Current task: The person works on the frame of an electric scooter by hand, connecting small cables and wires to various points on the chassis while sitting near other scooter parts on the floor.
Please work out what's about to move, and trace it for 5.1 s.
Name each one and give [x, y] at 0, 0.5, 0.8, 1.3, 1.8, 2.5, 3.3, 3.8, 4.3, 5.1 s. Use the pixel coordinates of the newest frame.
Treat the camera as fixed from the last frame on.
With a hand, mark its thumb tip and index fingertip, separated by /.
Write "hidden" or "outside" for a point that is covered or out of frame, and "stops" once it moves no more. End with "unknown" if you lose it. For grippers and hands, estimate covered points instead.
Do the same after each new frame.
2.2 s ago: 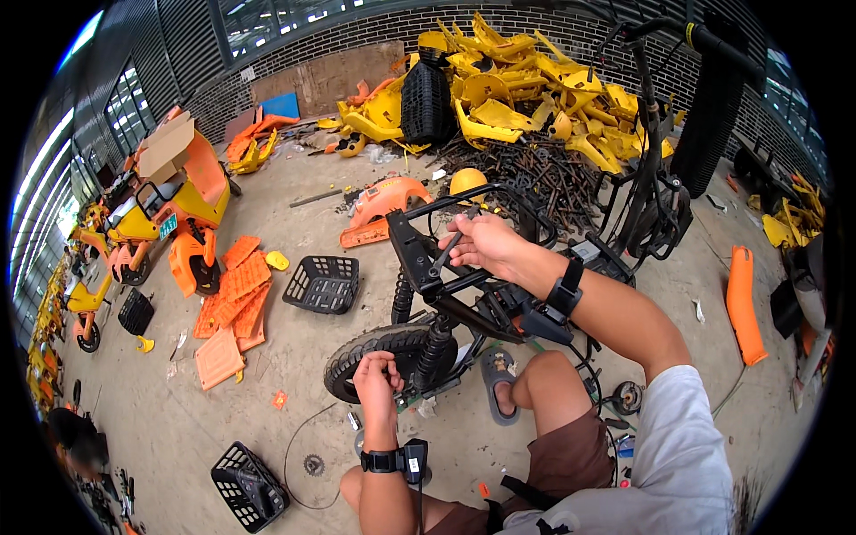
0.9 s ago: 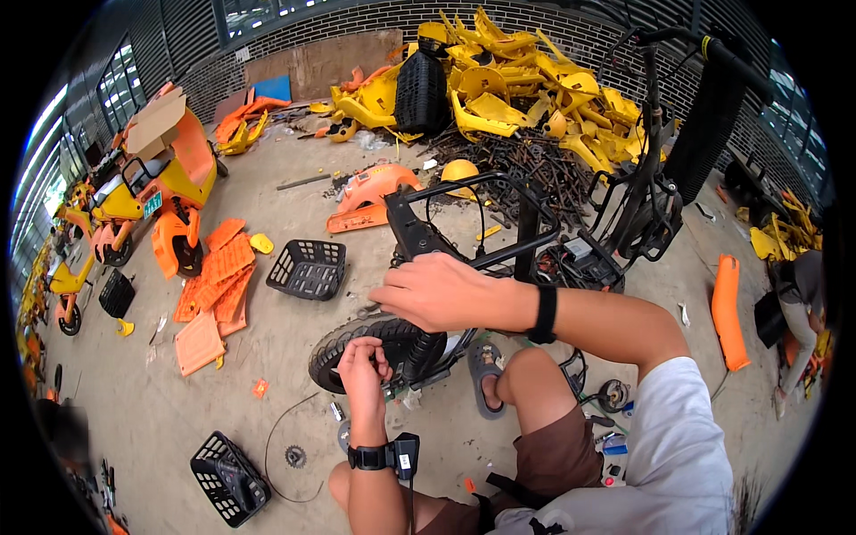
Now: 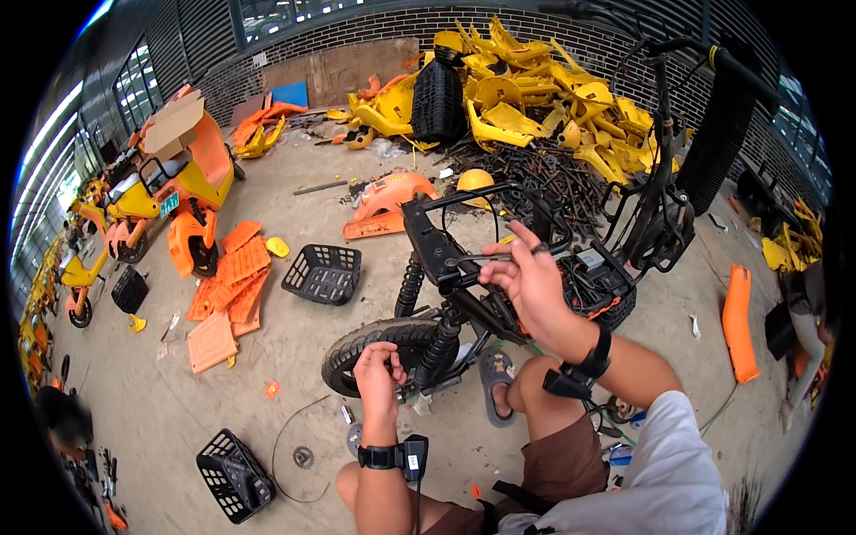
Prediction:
metal wrench: [492, 258] [419, 235] [384, 304] [493, 262] [445, 232] [480, 276] [392, 229] [463, 257] [455, 260] [456, 257]
left hand: [387, 351]/[393, 347] [391, 349]/[396, 346] [387, 352]/[394, 349] [391, 349]/[399, 345] [393, 350]/[400, 347] [397, 356]/[404, 352] [403, 353]/[411, 351] stops
right hand: [519, 239]/[514, 225] [410, 216]/[406, 217] [398, 304]/[402, 295] [500, 253]/[486, 250] [433, 224]/[434, 226] [477, 296]/[471, 286] [384, 204]/[383, 227] [450, 272]/[462, 258] [457, 269]/[452, 258] [448, 267]/[445, 259]

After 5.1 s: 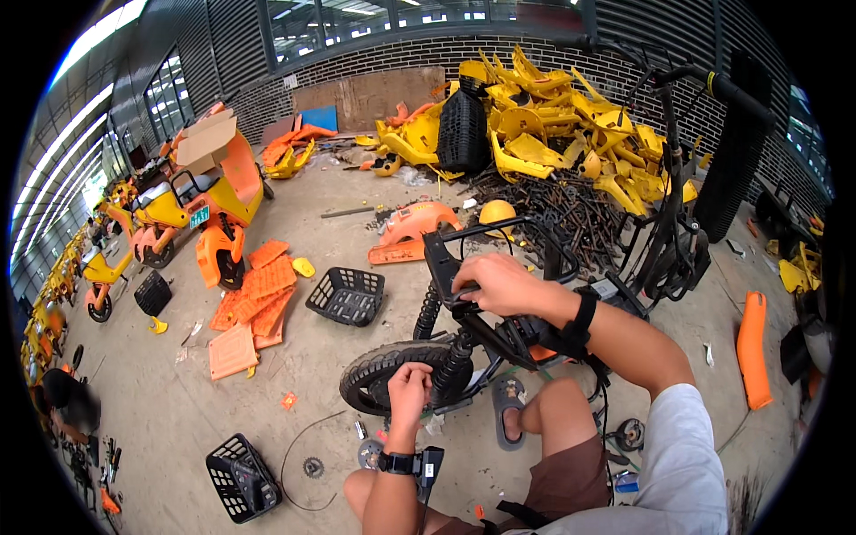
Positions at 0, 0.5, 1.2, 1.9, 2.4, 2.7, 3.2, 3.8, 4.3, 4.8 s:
left hand: [422, 372]/[430, 370] [420, 372]/[428, 372] [419, 368]/[422, 365] [421, 365]/[429, 364] [437, 368]/[434, 367] [436, 370]/[431, 367] [426, 367]/[425, 362] stops
right hand: [462, 297]/[460, 289] [463, 297]/[466, 288] [465, 296]/[467, 285] [466, 296]/[460, 288] [474, 298]/[471, 285] [464, 297]/[468, 285] [453, 297]/[451, 280] [445, 297]/[453, 287] [469, 298]/[470, 287] [460, 290]/[460, 279]

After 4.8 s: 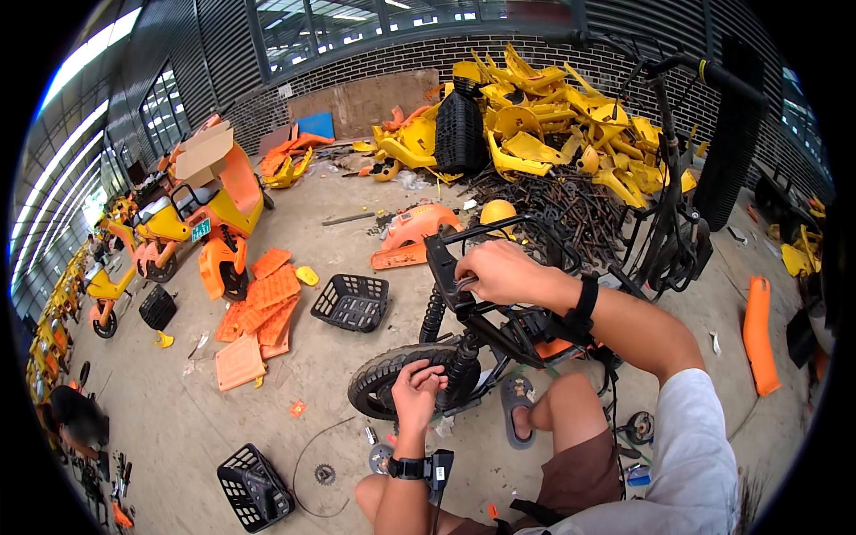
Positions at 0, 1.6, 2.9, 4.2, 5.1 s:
metal wrench: [468, 280] [502, 386] [491, 384] [505, 369] [498, 379]
small metal bolt: [459, 285] [463, 381] [457, 387] [474, 383] [463, 390]
left hand: [433, 376]/[428, 362] [451, 382]/[452, 373] [456, 396]/[453, 385] [469, 393]/[468, 384] [463, 394]/[460, 388]
right hand: [463, 290]/[464, 278] [471, 386]/[467, 368] [467, 387]/[463, 375] [481, 380]/[479, 379] [471, 389]/[466, 384]

